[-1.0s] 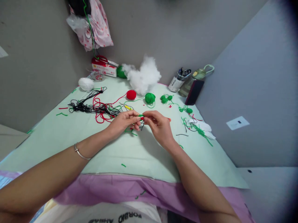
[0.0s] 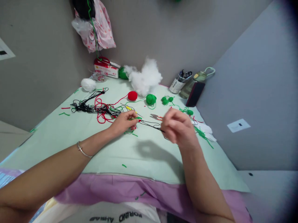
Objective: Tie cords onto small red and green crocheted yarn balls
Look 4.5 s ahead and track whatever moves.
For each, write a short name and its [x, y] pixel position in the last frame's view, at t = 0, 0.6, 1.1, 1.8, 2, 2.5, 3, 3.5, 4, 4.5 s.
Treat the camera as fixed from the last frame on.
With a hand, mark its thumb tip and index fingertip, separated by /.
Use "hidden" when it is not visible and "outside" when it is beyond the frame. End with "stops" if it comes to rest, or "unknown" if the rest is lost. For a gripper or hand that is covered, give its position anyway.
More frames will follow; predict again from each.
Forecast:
small red and green crocheted piece: [139, 119] [140, 117] [140, 118] [139, 118] [140, 119] [143, 119] [147, 126] [146, 127] [144, 122] [143, 118]
short black yarn strand: [151, 125] [145, 124] [143, 129] [143, 130] [142, 131] [141, 127] [144, 133] [155, 123] [146, 131] [149, 123]
silver sewing needle: hidden [144, 119] [144, 120] [142, 121] [142, 122] [147, 118] [153, 126] hidden hidden hidden
left hand: [141, 122]/[136, 120] [143, 119]/[137, 116] [143, 121]/[136, 119] [142, 122]/[136, 121] [141, 124]/[138, 124] [143, 121]/[141, 120] [145, 127]/[144, 126] [145, 128]/[143, 126] [145, 122]/[142, 121] [143, 117]/[140, 120]
right hand: [167, 120]/[168, 125] [147, 120]/[144, 121] [147, 122]/[145, 125] [147, 124]/[145, 127] [146, 124]/[144, 127] [149, 114]/[146, 117] [150, 119]/[151, 121] [169, 106]/[172, 109] [144, 124]/[145, 123] [153, 117]/[148, 111]

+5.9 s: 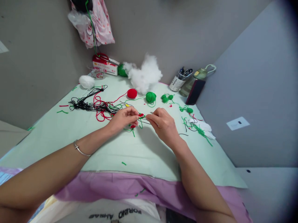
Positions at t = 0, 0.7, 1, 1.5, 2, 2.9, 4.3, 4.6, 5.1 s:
short black yarn strand: [146, 122] [147, 122] [147, 122] [148, 123] [146, 124] hidden [144, 123] [145, 123] [143, 128]
left hand: [142, 117]/[137, 116] [142, 116]/[140, 116] [142, 117]/[140, 116] [141, 117]/[140, 116] [144, 118]/[142, 117] [144, 127]/[141, 126] [143, 118]/[138, 114] [142, 116]/[139, 112] [142, 118]/[138, 115]
right hand: [150, 117]/[147, 121] [151, 116]/[148, 119] [151, 117]/[147, 120] [148, 118]/[148, 120] [145, 118]/[148, 121] [144, 122]/[143, 125] [143, 118]/[144, 121] stops

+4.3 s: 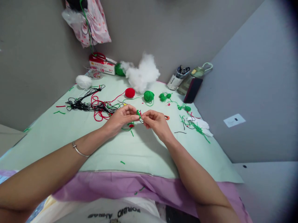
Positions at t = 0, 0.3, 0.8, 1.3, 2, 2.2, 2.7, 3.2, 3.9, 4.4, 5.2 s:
small red and green crocheted piece: [139, 113] [139, 114] [138, 115] [138, 117] [138, 115] [140, 116] [140, 117] [142, 118] [142, 124] [141, 118] [137, 115]
short black yarn strand: [142, 121] [142, 122] [141, 127] [141, 127] [141, 128] [140, 127] [139, 126] [142, 124] [152, 119] [150, 117] [143, 120]
left hand: [140, 117]/[136, 113] [139, 114]/[137, 111] [140, 116]/[136, 114] [137, 119]/[134, 119] [139, 117]/[137, 116] [139, 118]/[139, 117] [138, 118]/[140, 118] [141, 121]/[141, 119] [143, 124]/[142, 123] [141, 119]/[139, 116] [138, 115]/[136, 110]
right hand: [141, 116]/[142, 120] [141, 117]/[141, 120] [141, 118]/[141, 123] [140, 119]/[141, 124] [139, 118]/[141, 123] [138, 116]/[141, 122] [139, 120]/[142, 123] [145, 111]/[147, 115] [166, 102]/[170, 106] [158, 106]/[159, 107] [148, 117]/[145, 119]

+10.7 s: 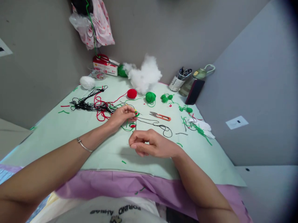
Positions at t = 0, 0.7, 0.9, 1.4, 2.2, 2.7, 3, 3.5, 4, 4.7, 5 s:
small red and green crocheted piece: [137, 114] [138, 115] [137, 115] [136, 115] [136, 115] [137, 115] [137, 116] [139, 115] [135, 111] [128, 108] [125, 107]
short black yarn strand: [136, 125] [136, 131] [136, 131] [136, 131] [137, 131] [138, 131] [138, 131] [138, 131] [138, 131] [141, 122] [152, 116]
silver sewing needle: hidden [132, 141] [132, 141] [132, 141] [132, 141] [132, 141] [132, 141] [132, 141] [132, 141] [148, 114] hidden
orange-handled thread snips: [161, 116] [156, 109] [149, 113] [146, 115] [144, 116] [145, 116] [145, 117] [151, 114] [162, 119] stops
left hand: [138, 115]/[134, 112] [138, 115]/[136, 113] [137, 113]/[135, 112] [136, 113]/[135, 112] [136, 112]/[132, 112] [137, 113]/[135, 114] [138, 114]/[136, 114] [138, 113]/[136, 113] [135, 108]/[133, 109] [139, 112]/[143, 112] [143, 125]/[144, 128]
right hand: [132, 149]/[135, 152] [162, 112]/[158, 110] [153, 113]/[149, 112] [146, 118]/[146, 114] [144, 119]/[144, 116] [144, 118]/[145, 115] [144, 119]/[144, 116] [149, 116]/[149, 114] [137, 136]/[135, 138] [150, 111]/[150, 113] [166, 103]/[167, 104]

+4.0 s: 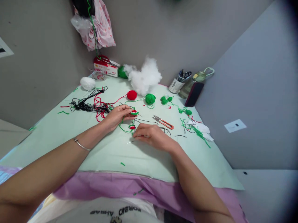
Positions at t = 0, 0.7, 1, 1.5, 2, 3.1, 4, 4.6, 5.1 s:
small red and green crocheted piece: [135, 113] [128, 110] [125, 109] [125, 109] [125, 109] [125, 109] [138, 121] [137, 113] [136, 115]
short black yarn strand: [135, 126] [141, 124] [152, 118] [153, 125] [161, 115] [157, 117] hidden hidden hidden
silver sewing needle: [131, 142] [148, 116] hidden hidden hidden hidden hidden [148, 113] hidden
left hand: [135, 110]/[133, 111] [139, 115]/[142, 114] [143, 127]/[143, 130] [142, 138]/[142, 142] [120, 118]/[121, 118] [114, 103]/[114, 101] [136, 109]/[135, 111] [138, 114]/[137, 114] [138, 113]/[137, 115]
right hand: [136, 138]/[135, 140] [150, 114]/[150, 116] [165, 105]/[167, 106] [172, 104]/[174, 106] [168, 105]/[169, 107] [163, 106]/[163, 109] [138, 121]/[140, 126] [150, 114]/[146, 110] [145, 121]/[143, 120]

